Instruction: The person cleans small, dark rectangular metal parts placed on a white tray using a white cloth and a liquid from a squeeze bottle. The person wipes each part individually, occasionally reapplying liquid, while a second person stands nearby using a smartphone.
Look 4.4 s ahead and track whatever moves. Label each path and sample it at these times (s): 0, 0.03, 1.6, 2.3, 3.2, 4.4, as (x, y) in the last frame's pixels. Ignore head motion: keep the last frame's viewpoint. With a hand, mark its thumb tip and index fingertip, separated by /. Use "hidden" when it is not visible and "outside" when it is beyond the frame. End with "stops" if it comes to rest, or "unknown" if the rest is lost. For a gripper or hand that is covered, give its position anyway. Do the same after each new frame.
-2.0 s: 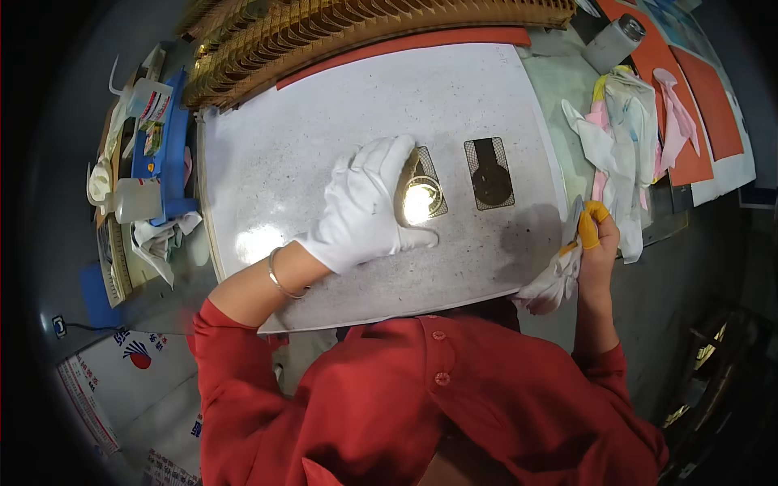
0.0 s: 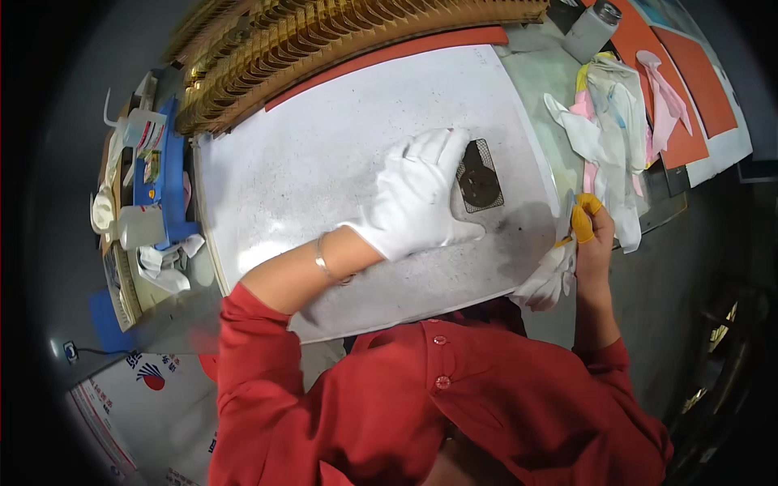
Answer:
white cloth wiping pad: (551, 267) (552, 268) (569, 267) (574, 269) (572, 269) (551, 263)
dark rectangular metal plate: (480, 176) (481, 178) (218, 56) hidden hidden hidden
left hand: (476, 222)/(466, 134) (478, 218)/(469, 133) (225, 75)/(185, 28) (270, 40)/outside (253, 51)/(251, 1) (444, 209)/(462, 134)
right hand: (574, 211)/(570, 202) (573, 210)/(570, 202) (589, 205)/(584, 208) (593, 208)/(588, 208) (594, 202)/(589, 208) (576, 198)/(569, 195)

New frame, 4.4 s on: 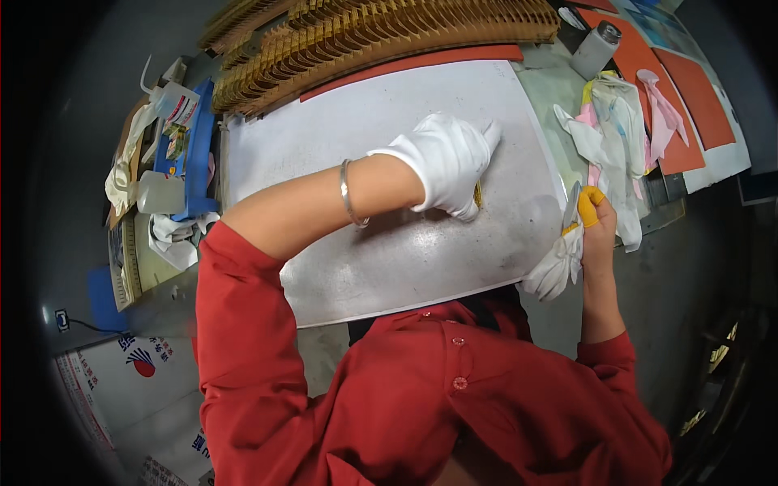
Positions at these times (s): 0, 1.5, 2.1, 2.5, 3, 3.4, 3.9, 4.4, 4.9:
white cloth wiping pad: (558, 258) (569, 252) (575, 252) (575, 254) (578, 253) (572, 254) (568, 257) stops
dark rectangular metal plate: (478, 192) (466, 180) stops
dark rectangular metal plate: hidden (334, 226) (323, 218) (313, 222) (315, 230) stops
left hand: (462, 199)/(479, 134) (340, 243)/(333, 172) (330, 251)/(305, 178) (314, 246)/(295, 189) (309, 210)/(317, 179) (333, 196)/(336, 161) (384, 189)/(374, 151) (429, 147)/(415, 136) (471, 149)/(455, 131)
right hand: (580, 196)/(574, 195) (592, 195)/(584, 190) (598, 195)/(591, 188) (598, 195)/(592, 191) (601, 195)/(594, 188) (597, 196)/(590, 188) (594, 196)/(588, 190) (591, 195)/(584, 189) (588, 198)/(580, 192)

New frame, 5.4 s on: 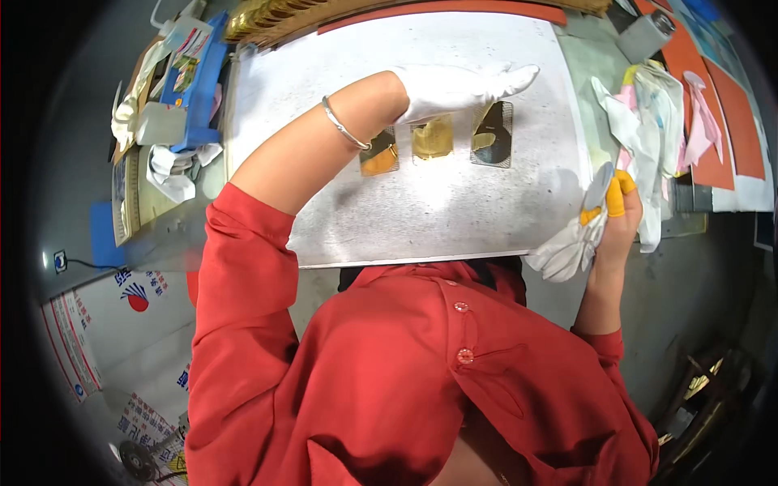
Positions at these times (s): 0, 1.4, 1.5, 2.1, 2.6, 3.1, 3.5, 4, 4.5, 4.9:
white cloth wiping pad: (575, 241) (545, 193) (532, 190) (252, 136) (179, 76) (170, 80) (167, 78) (517, 92) (678, 206) (656, 205)
left hand: (528, 88)/(498, 74) (535, 241)/(522, 235) (512, 232)/(490, 218) (191, 191)/(226, 164) (176, 127)/(147, 139) (186, 113)/(168, 115) (180, 118)/(164, 121) (335, 38)/outside (681, 116)/(675, 113) (677, 121)/(680, 114)
right hand: (610, 182)/(604, 177) (567, 137)/(550, 125) (545, 126)/(522, 119) (207, 188)/(204, 171) (150, 49)/(146, 56) (146, 48)/(142, 61) (140, 51)/(137, 60) (513, 0)/outside (653, 120)/(659, 121) (656, 136)/(660, 137)

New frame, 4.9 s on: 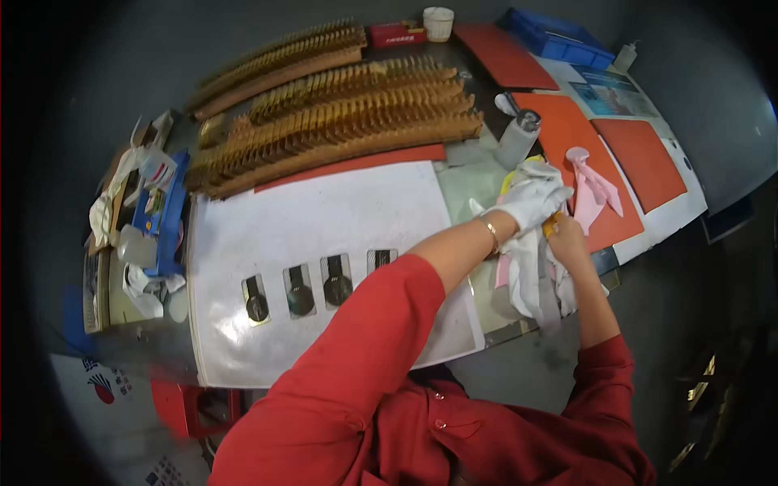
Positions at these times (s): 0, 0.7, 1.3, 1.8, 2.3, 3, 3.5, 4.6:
white cloth wiping pad: (559, 286) (440, 309) (435, 292) (449, 298) (437, 322) (434, 340) (431, 352) (398, 311)
left hand: (559, 205)/(563, 196) (372, 301)/(360, 246) (386, 293)/(368, 236) (380, 294)/(369, 241) (383, 295)/(373, 240) (386, 314)/(373, 239) (357, 305)/(346, 234) (337, 301)/(323, 251)
right hand: (546, 225)/(551, 223) (393, 258)/(407, 249) (394, 243)/(405, 236) (392, 260)/(398, 254) (390, 269)/(406, 265) (395, 291)/(412, 287) (398, 314)/(416, 306) (347, 272)/(358, 266)

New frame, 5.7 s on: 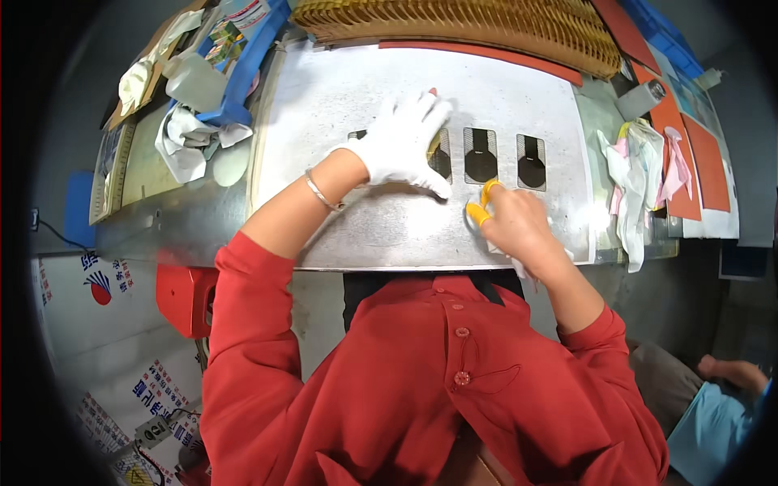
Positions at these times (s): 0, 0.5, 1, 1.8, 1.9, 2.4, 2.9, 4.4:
white cloth wiping pad: (508, 252) (481, 189) (483, 201) (493, 233) (496, 237) (449, 197) (430, 180) (467, 241)
left hand: (443, 189)/(444, 108) (421, 186)/(404, 122) (423, 186)/(413, 123) (418, 205)/(417, 124) (416, 206)/(417, 124) (356, 190)/(336, 123) (361, 187)/(338, 128) (343, 209)/(350, 126)
right hand: (477, 210)/(494, 207) (432, 131)/(442, 125) (434, 147)/(443, 142) (434, 186)/(447, 182) (435, 195)/(448, 192) (391, 145)/(407, 139) (369, 135)/(381, 130) (382, 240)/(393, 231)

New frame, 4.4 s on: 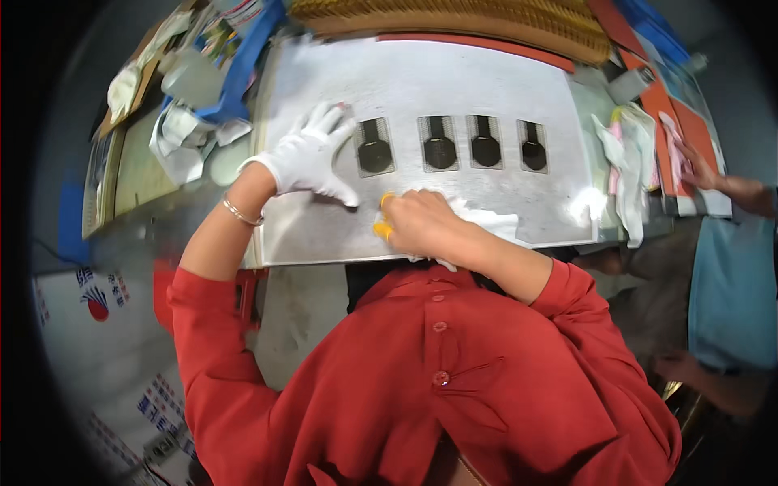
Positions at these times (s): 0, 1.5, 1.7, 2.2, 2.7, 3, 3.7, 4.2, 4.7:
white cloth wiping pad: (474, 226) (579, 247) (582, 247) stops
dark rectangular metal plate: (438, 143) (438, 143) (438, 143) (438, 143) (438, 143) (442, 142) (442, 147) (421, 142) (421, 142)
left hand: (348, 201)/(351, 117) (551, 171)/(563, 121) (528, 182)/(537, 119) (486, 169)/(497, 114) (504, 162)/(509, 112) (439, 183)/(444, 105) (448, 165)/(447, 112) (369, 178)/(373, 107) (379, 170)/(376, 117)
right hand: (390, 229)/(400, 221) (580, 203)/(578, 206) (590, 206)/(587, 209) (599, 208)/(593, 205) (595, 206)/(591, 205) (598, 208)/(594, 205) (603, 201)/(598, 200) stops

